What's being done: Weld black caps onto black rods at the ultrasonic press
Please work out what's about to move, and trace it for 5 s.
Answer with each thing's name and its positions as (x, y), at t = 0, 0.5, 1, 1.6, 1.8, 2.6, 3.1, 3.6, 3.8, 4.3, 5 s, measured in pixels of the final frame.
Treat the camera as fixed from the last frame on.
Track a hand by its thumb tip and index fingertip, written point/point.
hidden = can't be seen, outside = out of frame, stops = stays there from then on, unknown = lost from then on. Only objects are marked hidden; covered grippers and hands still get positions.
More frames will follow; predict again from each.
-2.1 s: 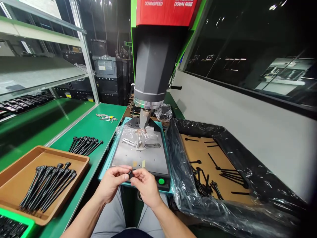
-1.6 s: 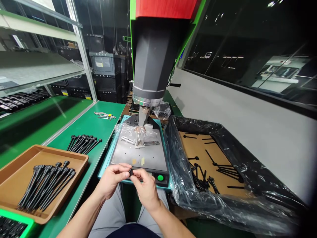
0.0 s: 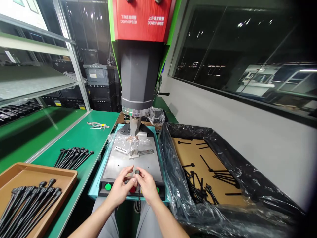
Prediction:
black rod: (139, 189) (140, 163) (135, 152) (133, 147) (134, 145) (134, 146) (133, 147) stops
black round cap: (136, 172) (140, 152) (137, 144) (136, 140) (136, 138) (135, 138) (134, 138) (134, 139) (134, 139) hidden hidden
clear plastic film: (130, 143) (130, 143) (126, 139) (124, 137) (123, 136) (123, 134) (123, 134) (128, 140) stops
left hand: (135, 177)/(135, 167) (135, 152)/(131, 143) (130, 143)/(130, 136) (122, 140)/(126, 136) (121, 139)/(125, 135) (117, 136)/(121, 131) (118, 138)/(123, 133) (127, 149)/(127, 145) (128, 152)/(127, 147) (119, 175)/(120, 177) (113, 189)/(111, 194)
right hand: (136, 173)/(135, 167) (140, 153)/(141, 149) (136, 146)/(135, 142) (136, 142)/(134, 138) (135, 141)/(133, 137) (134, 140)/(135, 138) (134, 138)/(135, 137) (143, 136)/(142, 134) (142, 139)/(142, 137) (153, 168)/(151, 171) (151, 192)/(149, 196)

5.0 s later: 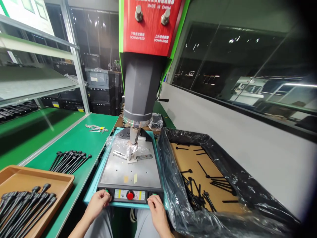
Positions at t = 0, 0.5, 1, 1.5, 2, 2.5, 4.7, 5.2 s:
black rod: (132, 154) (132, 154) (132, 154) (133, 151) (135, 155) (129, 175) hidden hidden
black round cap: hidden hidden hidden (135, 144) (135, 144) (129, 171) hidden hidden
left hand: (111, 195)/(108, 201) (120, 207)/(117, 213) (128, 167)/(126, 153) (128, 156)/(128, 147) (127, 154)/(127, 146) (128, 178)/(131, 176) outside outside
right hand: (150, 199)/(147, 203) (145, 197)/(142, 203) (137, 161)/(136, 161) (137, 147)/(137, 143) (136, 145)/(135, 146) (130, 174)/(128, 168) unknown

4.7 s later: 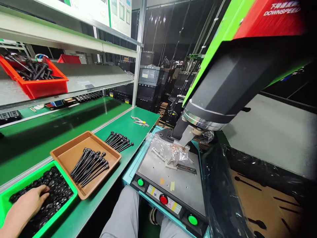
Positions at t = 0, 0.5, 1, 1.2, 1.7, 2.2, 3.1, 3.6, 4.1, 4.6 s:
black rod: hidden hidden outside (160, 212) (165, 210) (175, 233) (183, 170) (181, 160) (179, 156) (180, 156)
black round cap: hidden (56, 178) (133, 175) (153, 189) (165, 195) (170, 194) (188, 162) (186, 153) (183, 147) (184, 148)
clear plastic film: (171, 149) (171, 149) (171, 149) (171, 149) (171, 149) (171, 149) (171, 149) (171, 144) stops
left hand: (50, 193)/(48, 190) (55, 175)/(56, 173) (131, 177)/(131, 170) (152, 193)/(153, 183) (163, 196)/(165, 190) (168, 196)/(170, 190) (181, 163)/(178, 152) (174, 151)/(178, 145) (172, 149)/(177, 144) (173, 153)/(176, 148)

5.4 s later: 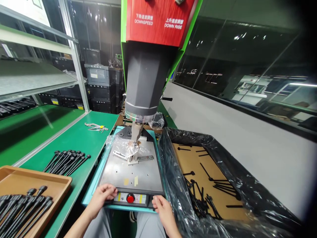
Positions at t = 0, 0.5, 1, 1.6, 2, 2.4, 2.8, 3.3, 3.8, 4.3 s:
black rod: (133, 154) (133, 154) (133, 154) (133, 154) (133, 154) (134, 152) (134, 151) (133, 155) (131, 183) (1, 213)
black round cap: hidden hidden hidden hidden hidden (136, 144) (136, 144) (137, 144) (134, 174) (16, 193)
clear plastic film: (129, 146) (129, 146) (129, 146) (129, 146) (129, 146) (127, 144) (124, 141) (124, 144) (130, 148) (130, 148)
left hand: (115, 186)/(116, 190) (110, 195)/(109, 202) (105, 214)/(104, 222) (127, 180)/(125, 163) (133, 165)/(129, 151) (131, 162)/(129, 149) (123, 149)/(127, 139) (126, 153)/(128, 144) (129, 195)/(131, 196) outside/(5, 219)
right hand: (154, 195)/(152, 200) (153, 201)/(151, 207) (145, 207)/(143, 214) (141, 187)/(140, 194) (142, 165)/(139, 168) (139, 149)/(138, 143) (138, 147)/(138, 143) (138, 146)/(137, 146) (134, 177)/(133, 173) (126, 195)/(125, 186)

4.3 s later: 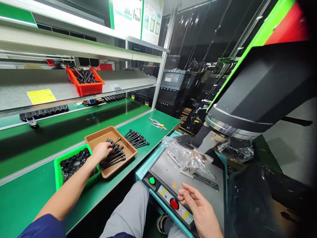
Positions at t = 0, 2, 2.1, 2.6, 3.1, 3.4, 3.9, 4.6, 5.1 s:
black rod: hidden outside outside (186, 207) (193, 226) (195, 228) (195, 219) (200, 180) (196, 170)
black round cap: hidden (133, 161) (150, 168) (187, 195) (187, 194) (188, 193) (194, 193) (208, 173) (203, 163)
clear plastic film: (188, 157) (188, 157) (188, 157) (188, 157) (188, 157) (188, 157) (188, 157) (188, 157) (186, 149)
left hand: (112, 149)/(113, 149) (138, 162)/(137, 159) (150, 167)/(150, 164) (185, 194)/(184, 189) (184, 194)/(187, 188) (187, 195)/(190, 188) (191, 196)/(194, 190) (193, 177)/(190, 174) (187, 151)/(189, 149)
right hand: (185, 191)/(182, 185) outside outside (184, 201)/(181, 213) (191, 202)/(182, 206) (194, 203)/(184, 204) (196, 198)/(189, 206) (205, 174)/(209, 170) (201, 166)/(200, 159)

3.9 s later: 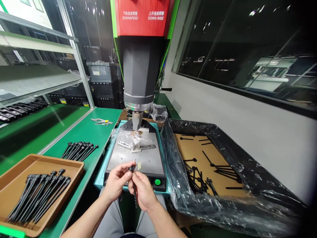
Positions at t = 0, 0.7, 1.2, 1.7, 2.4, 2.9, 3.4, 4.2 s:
black rod: (135, 188) (140, 153) (136, 148) (136, 140) stops
black round cap: (132, 169) (144, 144) (140, 139) (138, 133) (137, 132) (137, 133) (137, 133) hidden
clear plastic film: (134, 138) (134, 138) (129, 135) (127, 133) (127, 132) (127, 133) (127, 133) (132, 141)
left hand: (131, 173)/(133, 166) (136, 154)/(135, 153) (126, 137)/(126, 135) (128, 131)/(129, 129) (129, 131)/(129, 129) (129, 133)/(129, 130) (129, 133)/(129, 130) (137, 149)/(135, 150)
right hand: (133, 172)/(132, 182) (142, 146)/(144, 141) (139, 142)/(137, 137) (138, 136)/(137, 134) (136, 133)/(136, 134) (135, 135)/(137, 132) (136, 133)/(136, 132) (143, 143)/(145, 140)

